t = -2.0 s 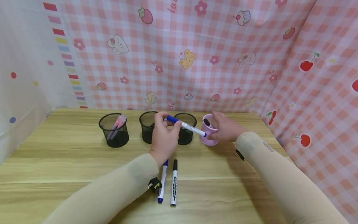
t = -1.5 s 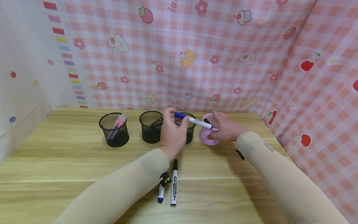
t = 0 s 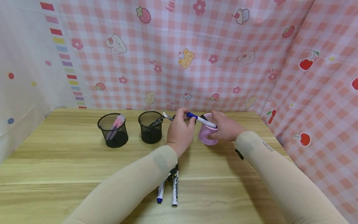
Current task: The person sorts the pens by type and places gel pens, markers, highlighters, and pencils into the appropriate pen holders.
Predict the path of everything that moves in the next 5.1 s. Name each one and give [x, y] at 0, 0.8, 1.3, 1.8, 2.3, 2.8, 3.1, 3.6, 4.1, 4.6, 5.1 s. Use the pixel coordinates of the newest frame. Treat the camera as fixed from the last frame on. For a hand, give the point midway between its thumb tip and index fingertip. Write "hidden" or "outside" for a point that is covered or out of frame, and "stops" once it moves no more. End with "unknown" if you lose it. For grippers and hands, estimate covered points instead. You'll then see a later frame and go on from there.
white marker with blue cap: [161, 190] [161, 190] [161, 190] [161, 190] [161, 190] [161, 190] [162, 180] [160, 179] [160, 179] [158, 180] [157, 178]
left hand: [191, 114] [196, 117] [196, 118] [190, 128] [175, 148] [167, 159] [167, 161] [167, 162] [166, 163] [165, 161] [166, 160]

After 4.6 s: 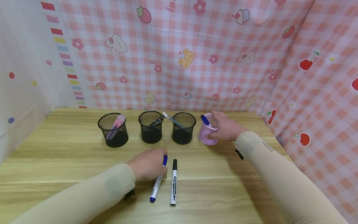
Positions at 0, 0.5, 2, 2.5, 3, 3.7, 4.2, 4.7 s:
white marker with blue cap: [159, 179] [158, 177] [164, 163] [170, 154] [175, 143] [183, 130] [190, 123] [196, 120]
left hand: [165, 161] [166, 160] [169, 143] [170, 135] [170, 127] [174, 119] [180, 115] [187, 112]

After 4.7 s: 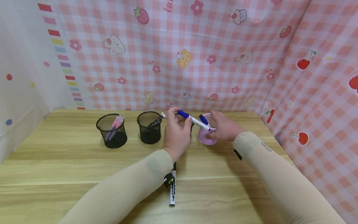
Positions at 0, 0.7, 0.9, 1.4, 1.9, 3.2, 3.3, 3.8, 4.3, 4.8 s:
white marker with blue cap: [194, 120] [197, 118] [199, 119] [203, 121] [207, 123] stops
left hand: [185, 112] [187, 111] [189, 112] [193, 115] [195, 117] [179, 155] [177, 158] [174, 167] stops

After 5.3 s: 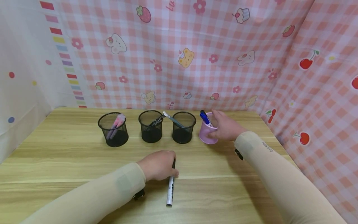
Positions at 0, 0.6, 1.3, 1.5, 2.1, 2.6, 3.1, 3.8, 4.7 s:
white marker with black cap: [171, 182] [170, 182] [170, 180] [169, 180] [175, 173] [181, 166] [186, 153] [193, 131] [197, 116]
left hand: [175, 168] [175, 167] [176, 162] [177, 161] [180, 154] [183, 147] [184, 135] [186, 119] [188, 110]

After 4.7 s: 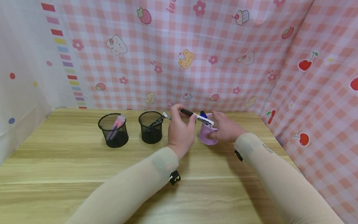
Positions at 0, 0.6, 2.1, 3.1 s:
white marker with black cap: [197, 117] [200, 119] [211, 124] [214, 125]
left hand: [188, 110] [191, 113] [206, 125] [206, 138]

